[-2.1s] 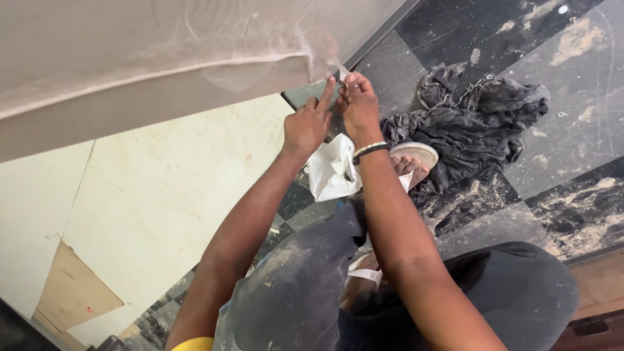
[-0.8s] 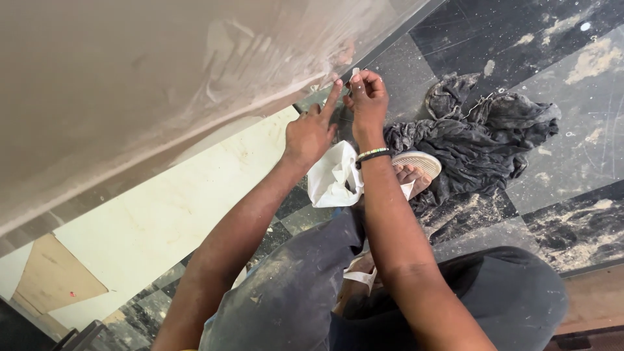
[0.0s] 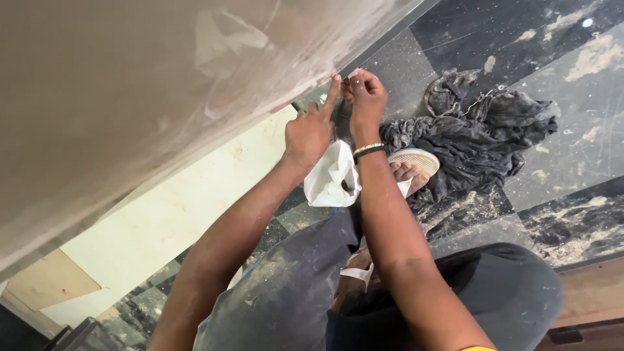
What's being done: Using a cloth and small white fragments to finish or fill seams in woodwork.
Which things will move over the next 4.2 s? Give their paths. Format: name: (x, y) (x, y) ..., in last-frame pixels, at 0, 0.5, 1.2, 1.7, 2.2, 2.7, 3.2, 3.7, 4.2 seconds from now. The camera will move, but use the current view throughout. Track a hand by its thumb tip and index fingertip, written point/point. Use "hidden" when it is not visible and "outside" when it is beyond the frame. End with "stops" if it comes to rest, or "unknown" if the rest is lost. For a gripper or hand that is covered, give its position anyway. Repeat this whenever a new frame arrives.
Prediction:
small white tape piece: (352, 75) (344, 75) (346, 70) (344, 68) (350, 73) (346, 69) (343, 63) (343, 63) (343, 70)
left hand: (332, 129)/(336, 80) (326, 124)/(333, 81) (325, 123)/(336, 80) (325, 126)/(326, 118) (335, 127)/(335, 119) (330, 126)/(325, 121) (332, 126)/(329, 83) (323, 121)/(327, 80) (316, 124)/(325, 81)
right hand: (357, 72)/(354, 75) (356, 76)/(351, 77) (354, 66)/(362, 75) (344, 96)/(349, 70) (330, 95)/(337, 74) (334, 82)/(346, 63) (345, 110)/(353, 81) (333, 103)/(347, 73) (353, 59)/(353, 73)

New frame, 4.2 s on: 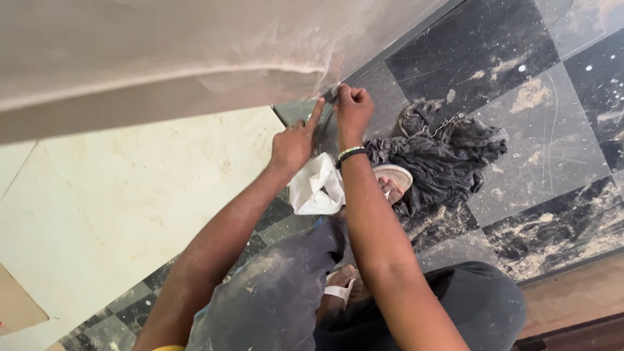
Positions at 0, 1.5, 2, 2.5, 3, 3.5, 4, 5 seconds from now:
small white tape piece: (336, 89) (357, 79) hidden hidden hidden hidden hidden hidden
left hand: (308, 137)/(320, 98) (277, 285)/(265, 246) outside/(156, 305) outside outside unknown
right hand: (345, 82)/(344, 94) outside outside outside outside unknown

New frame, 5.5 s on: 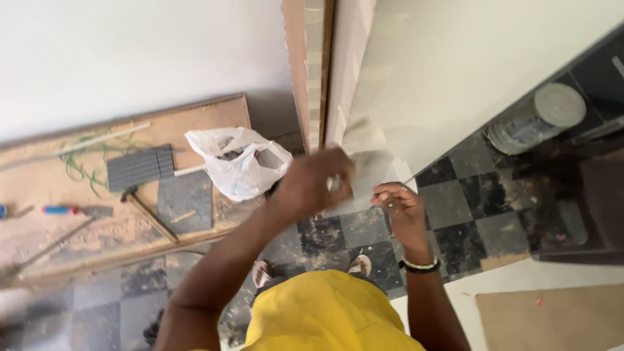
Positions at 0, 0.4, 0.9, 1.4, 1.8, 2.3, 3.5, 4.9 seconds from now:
white masking tape strip: (333, 183) (246, 223) outside outside outside hidden outside outside
left hand: (344, 182)/(341, 178) (236, 250)/(234, 248) outside outside outside outside outside outside
right hand: (382, 198)/(378, 193) (300, 209)/(299, 206) (113, 320)/(113, 309) outside outside outside outside outside

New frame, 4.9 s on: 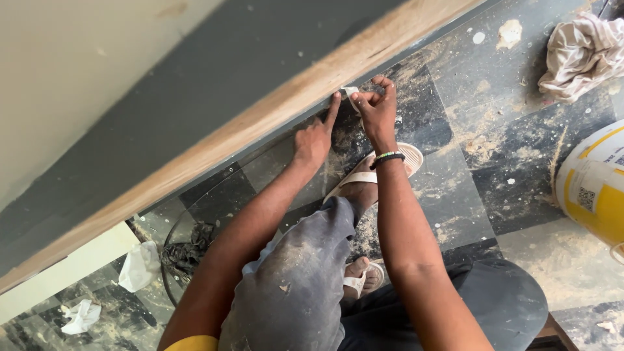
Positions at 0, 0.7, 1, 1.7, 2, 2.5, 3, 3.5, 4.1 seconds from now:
left hand: (321, 130)/(333, 96) (322, 134)/(333, 99) (319, 132)/(331, 96) (329, 133)/(329, 124) (328, 133)/(330, 110) (335, 134)/(335, 109) (324, 132)/(324, 126) (330, 131)/(334, 95) (254, 259)/(253, 261)
right hand: (354, 93)/(373, 79) (355, 87)/(373, 82) (350, 81)/(373, 77) (332, 108)/(342, 83) (337, 109)/(355, 85) (338, 118)/(357, 96) (339, 96)/(360, 89) (352, 114)/(350, 107) (376, 136)/(363, 151)

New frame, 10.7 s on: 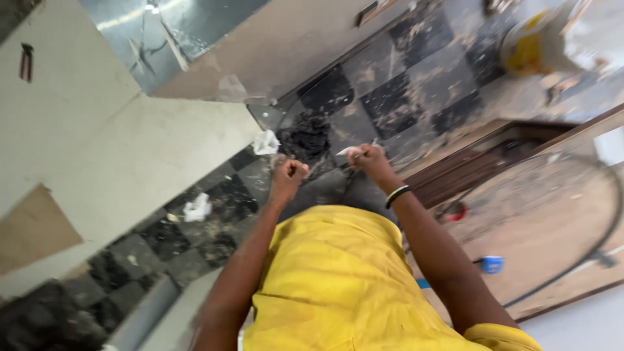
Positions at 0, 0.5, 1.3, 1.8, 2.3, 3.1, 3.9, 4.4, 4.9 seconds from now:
white masking tape strip: (346, 151) (311, 122) (299, 102) (285, 109) (279, 109) (278, 110) (282, 112) (277, 110) (277, 108)
left hand: (306, 167)/(303, 172) (275, 139)/(270, 134) (295, 124)/(292, 113) (289, 131)/(278, 118) (282, 128)/(280, 112) stops
right hand: (349, 152)/(352, 158) (314, 123)/(313, 125) (301, 103)/(299, 105) (287, 109)/(287, 110) (280, 110)/(280, 110) (281, 111)/(280, 111) (285, 113)/(284, 111) (279, 110)/(277, 110) (279, 110)/(277, 110)

